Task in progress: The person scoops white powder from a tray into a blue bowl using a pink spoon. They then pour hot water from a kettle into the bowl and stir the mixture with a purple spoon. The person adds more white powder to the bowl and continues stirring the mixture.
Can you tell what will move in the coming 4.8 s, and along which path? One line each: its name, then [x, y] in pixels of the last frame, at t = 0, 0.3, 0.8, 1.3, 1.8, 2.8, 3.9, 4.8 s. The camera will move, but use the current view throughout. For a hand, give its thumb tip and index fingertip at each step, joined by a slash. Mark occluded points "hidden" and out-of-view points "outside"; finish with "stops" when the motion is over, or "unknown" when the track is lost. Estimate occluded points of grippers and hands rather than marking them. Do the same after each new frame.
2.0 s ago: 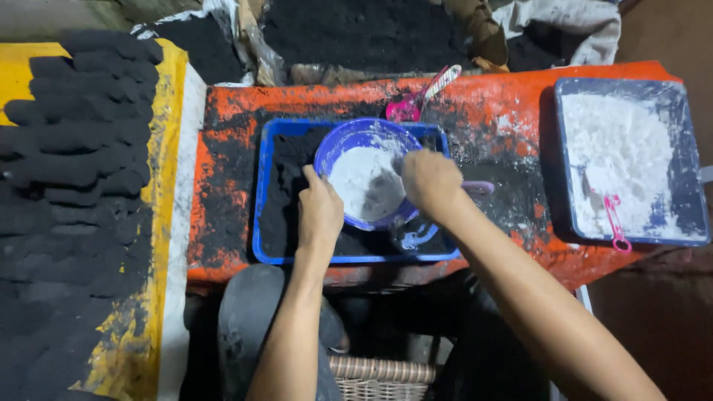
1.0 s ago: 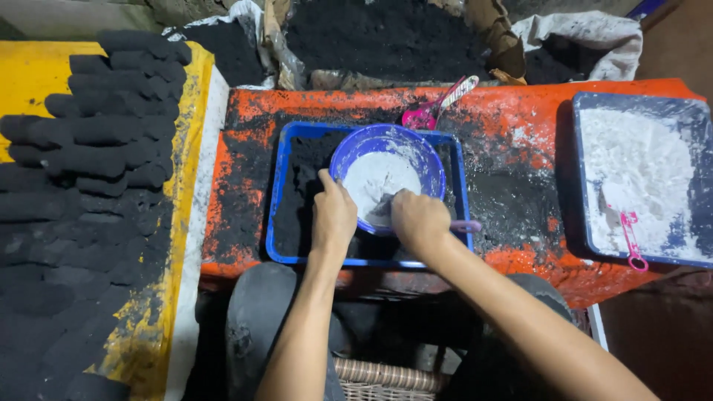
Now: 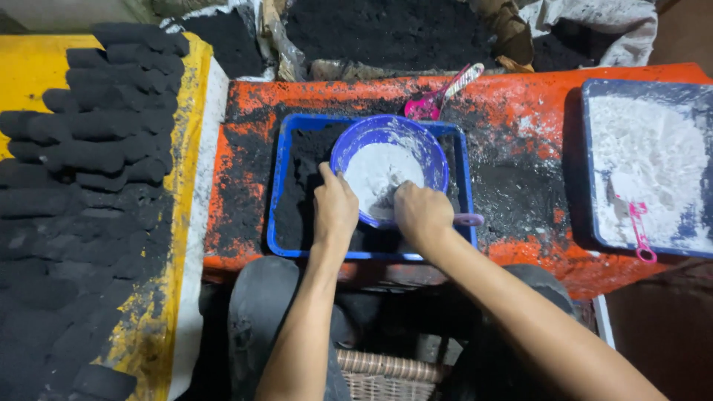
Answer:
purple spoon: [432, 212] [442, 168] [411, 201] [441, 166] [436, 190] [446, 201] [433, 170] [433, 178]
right hand: [410, 201]/[413, 199] [417, 156]/[417, 166] [386, 190]/[392, 183] [412, 159]/[413, 164] [410, 184]/[414, 186] [421, 192]/[417, 189] [405, 172]/[398, 161] [404, 176]/[408, 179]

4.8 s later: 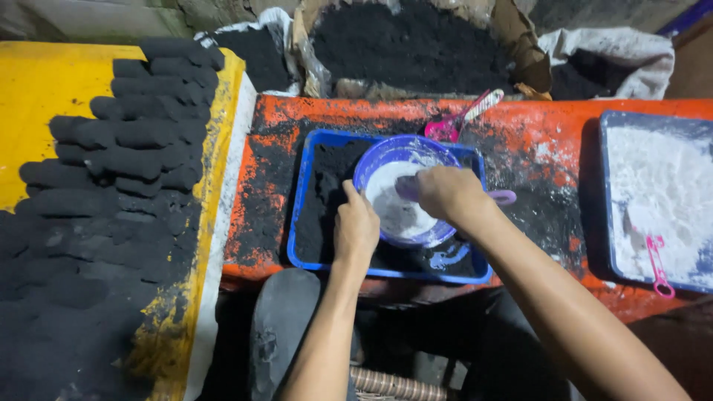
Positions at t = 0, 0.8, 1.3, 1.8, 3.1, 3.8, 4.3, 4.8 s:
purple spoon: [455, 194] [463, 183] [460, 174] [480, 186] [453, 212] [455, 205] [467, 167] [485, 159]
right hand: [425, 190]/[428, 193] [432, 200]/[436, 201] [438, 176]/[432, 170] [449, 201]/[458, 210] [429, 215]/[436, 228] [423, 208]/[423, 218] [443, 179]/[435, 156] [468, 169]/[474, 170]

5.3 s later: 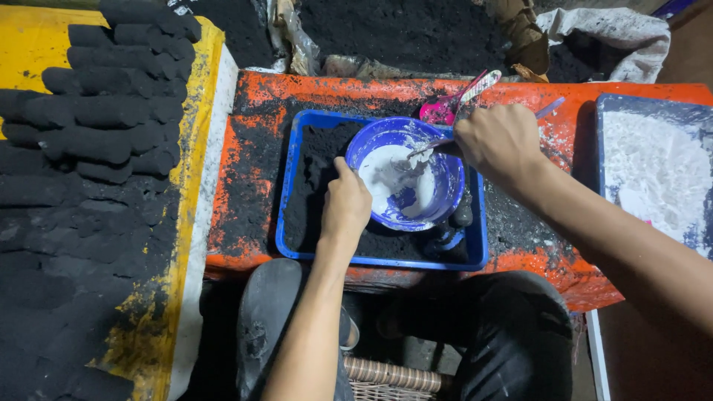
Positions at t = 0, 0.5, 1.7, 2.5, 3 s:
purple spoon: [486, 131] [483, 137] [484, 132] [477, 124] [484, 116]
right hand: [473, 143]/[480, 148] [465, 150]/[474, 154] [442, 155]/[462, 157] [430, 154]/[444, 146] [446, 145]/[460, 136]

